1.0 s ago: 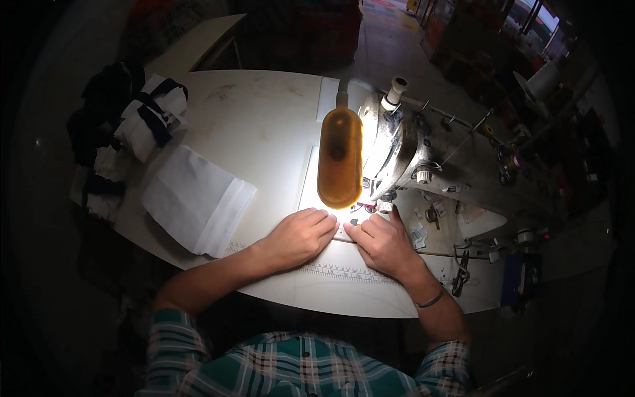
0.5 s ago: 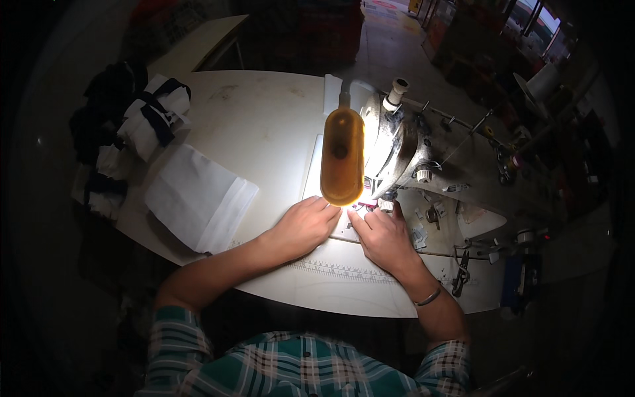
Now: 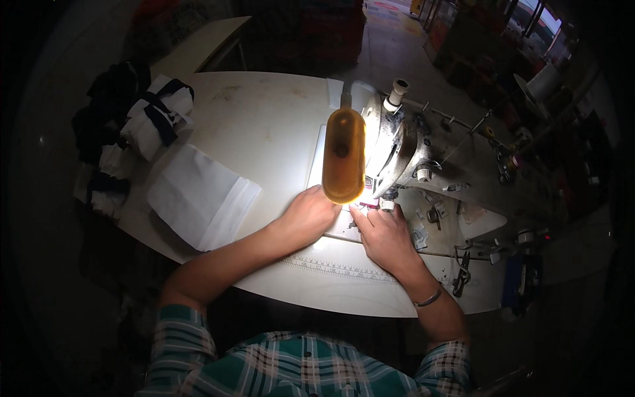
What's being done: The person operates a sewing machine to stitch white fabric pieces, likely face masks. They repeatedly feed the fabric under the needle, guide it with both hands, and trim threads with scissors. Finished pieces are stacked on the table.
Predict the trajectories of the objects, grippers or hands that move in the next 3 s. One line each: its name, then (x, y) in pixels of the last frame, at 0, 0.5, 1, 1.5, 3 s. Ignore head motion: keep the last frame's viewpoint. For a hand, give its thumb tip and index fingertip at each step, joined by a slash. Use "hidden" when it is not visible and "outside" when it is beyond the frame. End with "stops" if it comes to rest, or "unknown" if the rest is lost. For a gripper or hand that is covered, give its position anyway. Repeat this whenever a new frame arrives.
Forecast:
white fabric piece: (319, 162) (336, 149) (342, 122) (335, 122) hidden
white fabric piece: (203, 198) (203, 198) (203, 198) (210, 194) (312, 238)
left hand: (328, 213)/(337, 197) (338, 201)/(339, 196) (349, 168)/(350, 152) (171, 180)/(168, 171) (317, 208)/(316, 196)
right hand: (362, 227)/(351, 209) (367, 230)/(357, 215) (368, 226)/(359, 212) (368, 227)/(358, 212) (357, 238)/(343, 229)

